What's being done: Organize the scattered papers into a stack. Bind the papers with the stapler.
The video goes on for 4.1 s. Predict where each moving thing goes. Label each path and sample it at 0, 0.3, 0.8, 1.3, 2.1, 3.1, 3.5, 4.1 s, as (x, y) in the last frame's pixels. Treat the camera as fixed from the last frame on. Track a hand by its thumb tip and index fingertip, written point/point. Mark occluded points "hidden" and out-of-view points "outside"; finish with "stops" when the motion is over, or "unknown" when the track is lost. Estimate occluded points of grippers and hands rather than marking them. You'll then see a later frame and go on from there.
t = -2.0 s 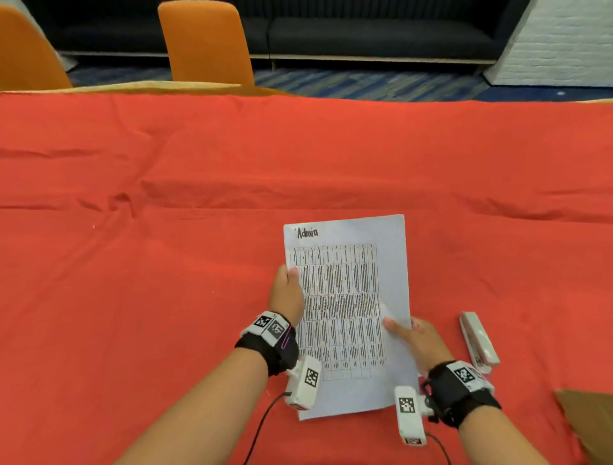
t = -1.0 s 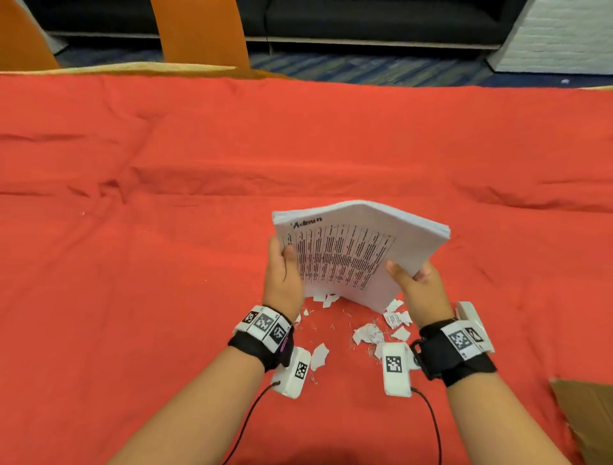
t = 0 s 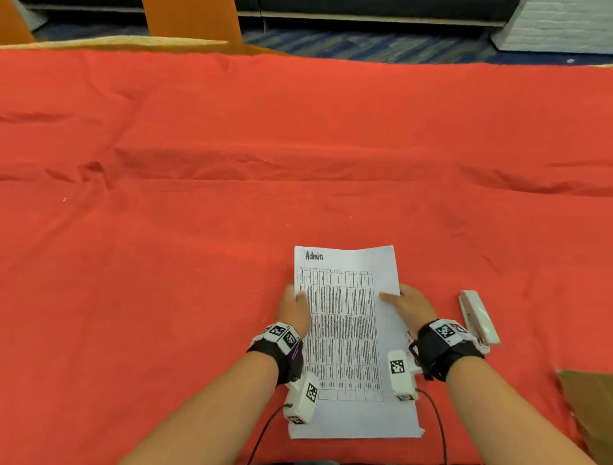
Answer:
stack of printed papers marked Admin: (350, 337) (352, 337) (350, 336) (348, 340) (351, 334) (350, 336) (349, 334) (342, 324)
light grey stapler: (478, 319) (478, 319) (478, 319) (473, 315) (314, 219) (309, 225) (310, 221) (372, 193)
left hand: (302, 290)/(299, 284) (299, 288)/(305, 292) (296, 279)/(301, 283) (295, 279)/(303, 281) (299, 276)/(301, 260) (303, 276)/(307, 268) (304, 293)/(309, 288) (293, 328)/(301, 324)
right hand: (380, 297)/(376, 292) (387, 287)/(381, 283) (397, 278)/(399, 271) (462, 315)/(484, 320) (302, 203)/(315, 215) (302, 204)/(313, 219) (300, 208)/(309, 215) (366, 186)/(384, 179)

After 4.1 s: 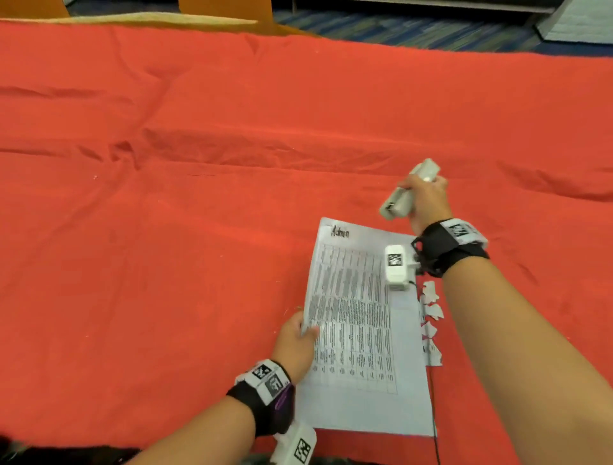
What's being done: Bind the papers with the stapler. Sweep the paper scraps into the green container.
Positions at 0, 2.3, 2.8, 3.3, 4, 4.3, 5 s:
stack of printed papers marked Admin: (367, 324) hidden hidden (210, 282) stops
light grey stapler: (410, 190) (487, 309) stops

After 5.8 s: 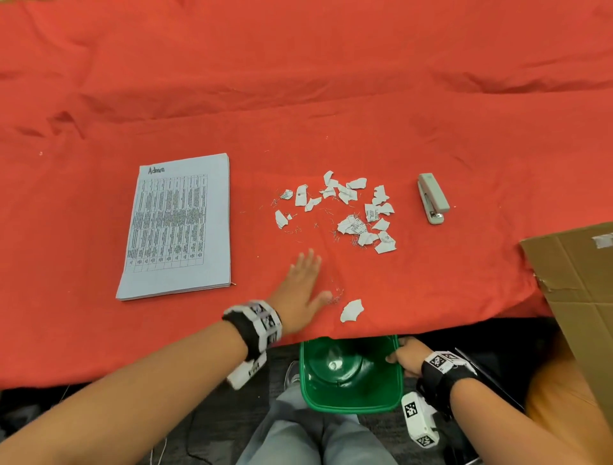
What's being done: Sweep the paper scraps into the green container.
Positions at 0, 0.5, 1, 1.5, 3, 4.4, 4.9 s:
green plastic container: (351, 372) (351, 374) (352, 374) (357, 374) (359, 374) stops
torn white paper scraps: (348, 210) (350, 209) (350, 213) (352, 213) (359, 210) (359, 210) (366, 215)
left hand: (330, 294)/(320, 257) (306, 237)/(290, 211) (350, 335)/(340, 291) (372, 387)/(369, 335) (318, 256)/(301, 226) (308, 214)/(294, 193) (370, 315)/(359, 272)
right hand: (386, 363)/(386, 357) (385, 363)/(392, 354) (387, 365)/(388, 356) (389, 363)/(389, 357) (396, 362)/(401, 357) (400, 361)/(409, 351) (403, 362)/(409, 352)

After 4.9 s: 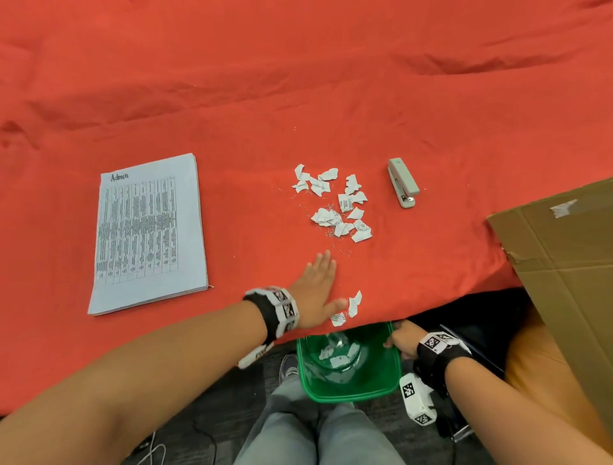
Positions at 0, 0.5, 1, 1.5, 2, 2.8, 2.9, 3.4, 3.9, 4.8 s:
green plastic container: (349, 362) (351, 370) (351, 365) (345, 367) stops
torn white paper scraps: (336, 205) (335, 204) (335, 204) (335, 204) (335, 204) (330, 265) (329, 265) (320, 276) (325, 279) (325, 299)
left hand: (348, 304)/(334, 263) (368, 341)/(367, 294) (343, 394)/(356, 360) (305, 357)/(294, 349) (292, 361)/(295, 360) (298, 365)/(297, 366) (296, 362)/(296, 362) stops
right hand: (385, 345)/(391, 334) (385, 350)/(385, 333) (386, 350)/(388, 336) (385, 355)/(388, 341) (392, 303)/(396, 317) (349, 283)/(327, 274) (349, 250)/(332, 238) (335, 339)/(332, 290) (346, 190)/(348, 171) (322, 187)/(319, 167)

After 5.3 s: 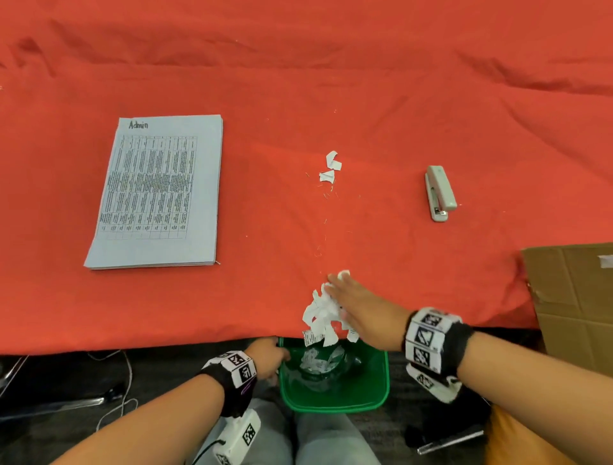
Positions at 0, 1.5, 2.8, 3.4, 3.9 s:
torn white paper scraps: (327, 311) (315, 352) stops
right hand: (347, 315)/(326, 282) (320, 185)/(324, 163) (332, 292)/(318, 259) (325, 252)/(327, 216) (346, 255)/(353, 221)

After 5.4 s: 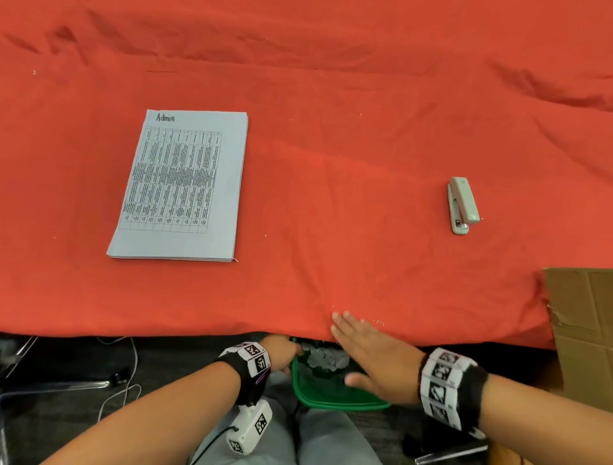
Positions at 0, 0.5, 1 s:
right hand: (345, 380)/(333, 326) (332, 356)/(327, 309) (374, 355)/(380, 304)

